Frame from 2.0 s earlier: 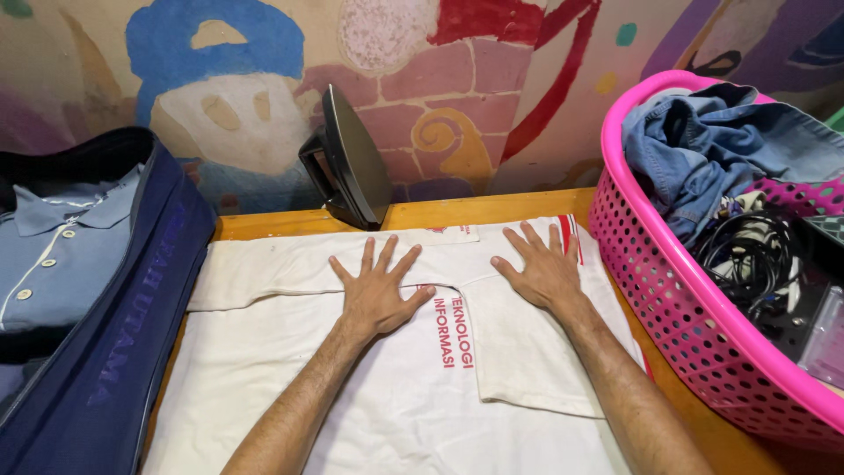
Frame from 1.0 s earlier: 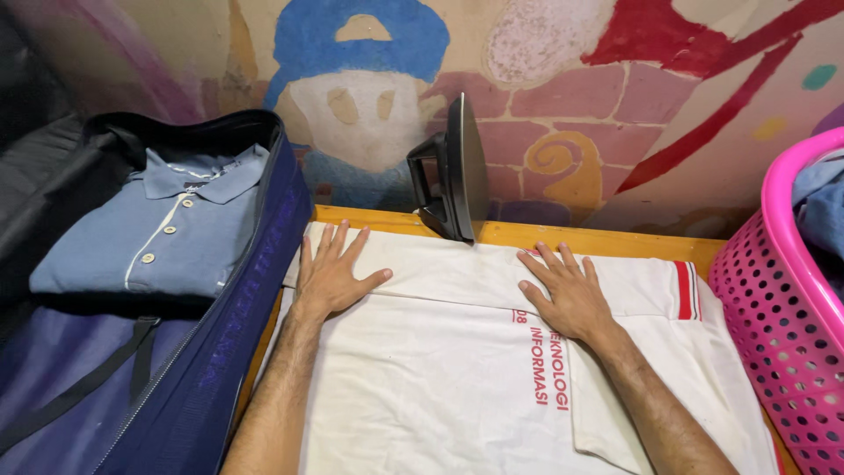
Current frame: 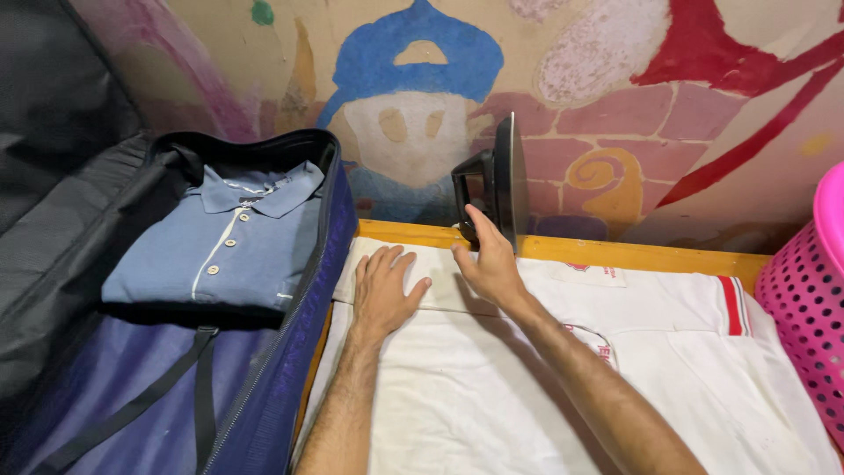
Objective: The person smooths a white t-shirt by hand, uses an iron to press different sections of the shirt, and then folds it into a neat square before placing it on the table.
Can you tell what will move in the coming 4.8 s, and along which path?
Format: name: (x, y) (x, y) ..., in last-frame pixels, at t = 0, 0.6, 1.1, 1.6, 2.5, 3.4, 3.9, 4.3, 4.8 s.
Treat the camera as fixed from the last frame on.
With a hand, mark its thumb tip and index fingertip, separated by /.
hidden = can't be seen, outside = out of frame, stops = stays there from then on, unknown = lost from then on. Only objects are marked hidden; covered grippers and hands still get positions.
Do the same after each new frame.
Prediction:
black clothes iron: (496, 185) (503, 196) (530, 188) (466, 203) (420, 280) (444, 278) (469, 290) (487, 282) (533, 283)
left hand: (427, 285)/(411, 256) (420, 282)/(406, 258) (424, 289)/(403, 256) (396, 297)/(384, 291) (373, 310)/(363, 302) (384, 271)/(384, 261) (396, 274)/(392, 253) (425, 307)/(398, 254) (426, 308)/(397, 254)
right hand: (459, 246)/(470, 209) (454, 204)/(471, 181) (455, 216)/(469, 205) (468, 236)/(492, 221) (384, 268)/(404, 244) (402, 266)/(423, 245) (434, 280)/(457, 258) (453, 256)/(481, 241) (506, 259)/(529, 245)

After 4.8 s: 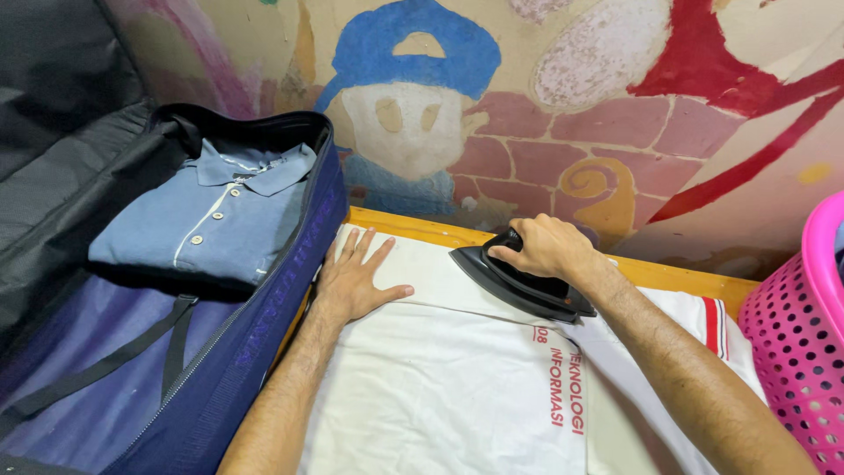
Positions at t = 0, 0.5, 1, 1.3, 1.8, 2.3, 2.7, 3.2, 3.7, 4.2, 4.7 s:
black clothes iron: (521, 281) (541, 290) (596, 306) (601, 304) (615, 316) (637, 290) (643, 276) (623, 237) (638, 278) (644, 313) (640, 319)
left hand: (411, 294)/(390, 239) (459, 266)/(470, 244) (517, 314)/(494, 260) (524, 330)/(514, 280) (525, 330)/(510, 279) (526, 333)/(512, 281) (542, 303)/(527, 299) (638, 287)/(621, 251) (631, 273)/(631, 244) (675, 296)/(669, 277) (679, 306)/(672, 289)
right hand: (493, 253)/(519, 242) (515, 274)/(530, 254) (566, 287)/(587, 271) (578, 275)/(608, 271) (590, 297)/(617, 286) (614, 264)/(638, 252) (677, 221)/(671, 257) (648, 259)/(626, 260) (649, 280)/(627, 265) (726, 340)/(723, 327) (715, 359)/(728, 348)

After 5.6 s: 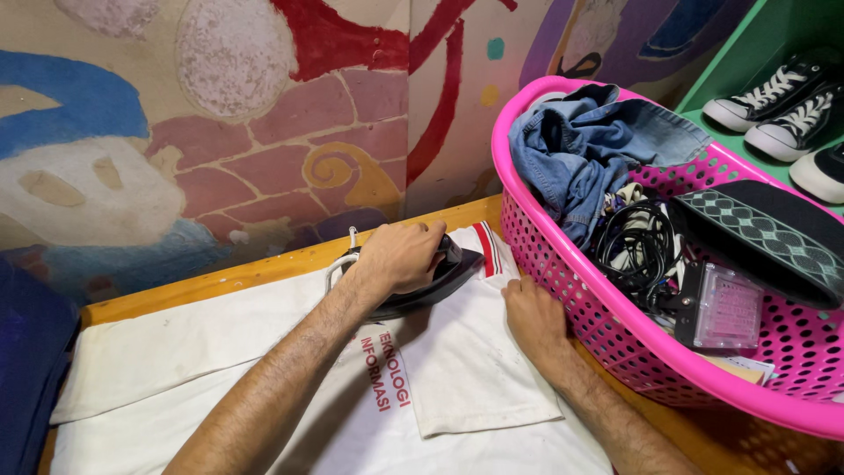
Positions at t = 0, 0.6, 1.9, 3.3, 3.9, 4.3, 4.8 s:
black clothes iron: (419, 277) (437, 304) (456, 362) (418, 389) (399, 422) (447, 388) (444, 429)
left hand: (437, 259)/(428, 239) (457, 286)/(447, 266) (470, 351)/(458, 325) (424, 376)/(432, 356) (399, 406)/(409, 386) (445, 375)/(458, 355) (451, 416)/(463, 391)
right hand: (504, 292)/(516, 298) (509, 303)/(524, 305) (538, 411)/(548, 352) (538, 383)/(538, 360) (502, 392)/(489, 357) (536, 351)/(524, 332) (524, 366)/(513, 347)

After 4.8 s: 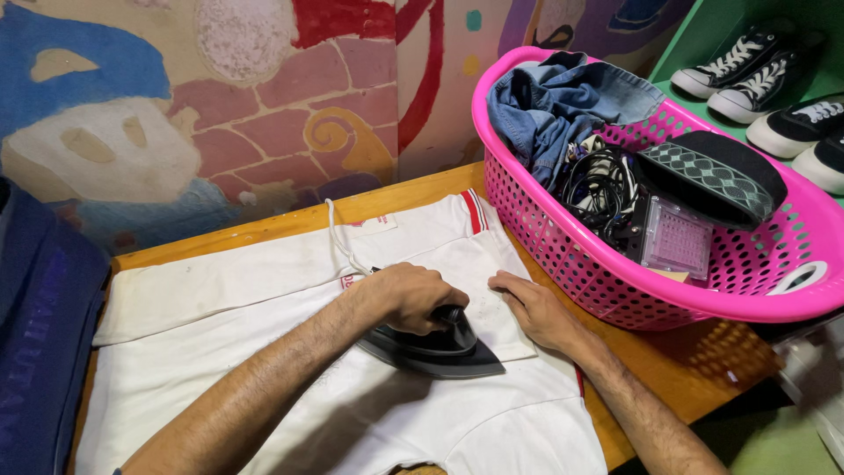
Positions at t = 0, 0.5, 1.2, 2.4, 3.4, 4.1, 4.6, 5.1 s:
black clothes iron: (431, 343) (399, 196) (381, 139) (382, 149) (376, 140) stops
left hand: (438, 332)/(448, 313) (381, 184)/(374, 169) (353, 166)/(358, 145) (344, 211)/(342, 195) (330, 204)/(334, 189) (331, 205)/(332, 188) (341, 205)/(337, 192) (338, 205)/(335, 196)
right hand: (503, 297)/(494, 282) (472, 261)/(471, 252) (356, 160)/(352, 157) (333, 173)/(340, 175) (327, 164)/(336, 161) (322, 160)/(332, 150) (322, 160)/(333, 148) (326, 164)/(337, 145)

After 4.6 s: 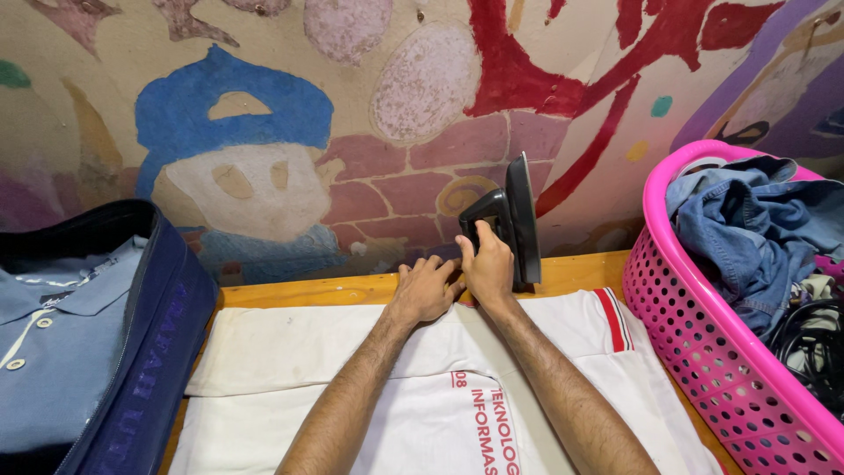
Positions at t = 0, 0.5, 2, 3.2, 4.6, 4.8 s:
black clothes iron: (509, 224) (507, 222) (496, 211) stops
white t-shirt with red lettering and trim: (433, 409) (433, 409) (433, 409) (433, 409) (396, 418) (396, 419)
left hand: (464, 285)/(459, 266) (460, 284)/(456, 270) outside/(436, 405) outside (663, 412)/(650, 430) (658, 407)/(654, 425)
right hand: (459, 237)/(473, 225) (461, 239)/(476, 221) (529, 415)/(539, 364) outside outside outside

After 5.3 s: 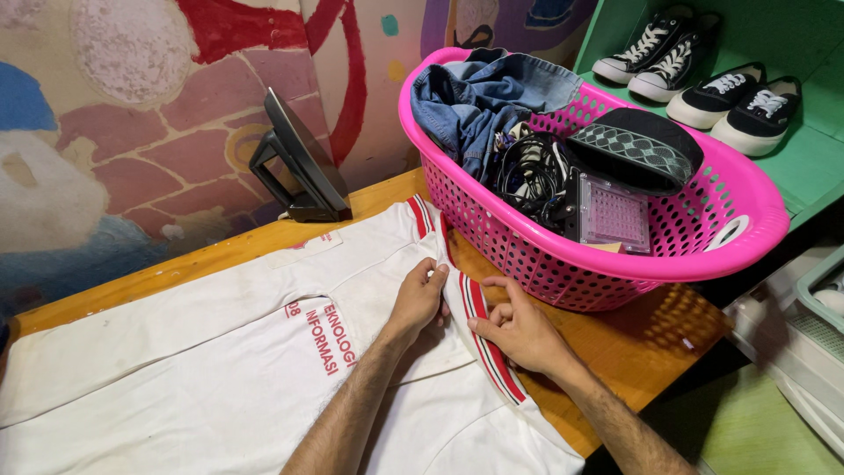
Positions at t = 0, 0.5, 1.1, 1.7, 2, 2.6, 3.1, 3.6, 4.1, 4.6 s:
left hand: (444, 265)/(450, 281) (461, 278)/(463, 276) (449, 289)/(443, 275) (443, 285)/(437, 278) (449, 283)/(440, 274) (477, 305)/(455, 268) (478, 307)/(455, 275) (474, 305)/(456, 269) (474, 306)/(454, 276) (516, 219)/(469, 209)
right hand: (474, 324)/(484, 287) (505, 312)/(500, 291) (456, 269)/(449, 264) (449, 269)/(454, 266) (458, 254)/(470, 257) (471, 258)/(475, 233) (458, 277)/(462, 251) (462, 295)/(473, 276) (480, 271)/(494, 271) (536, 260)/(564, 227)

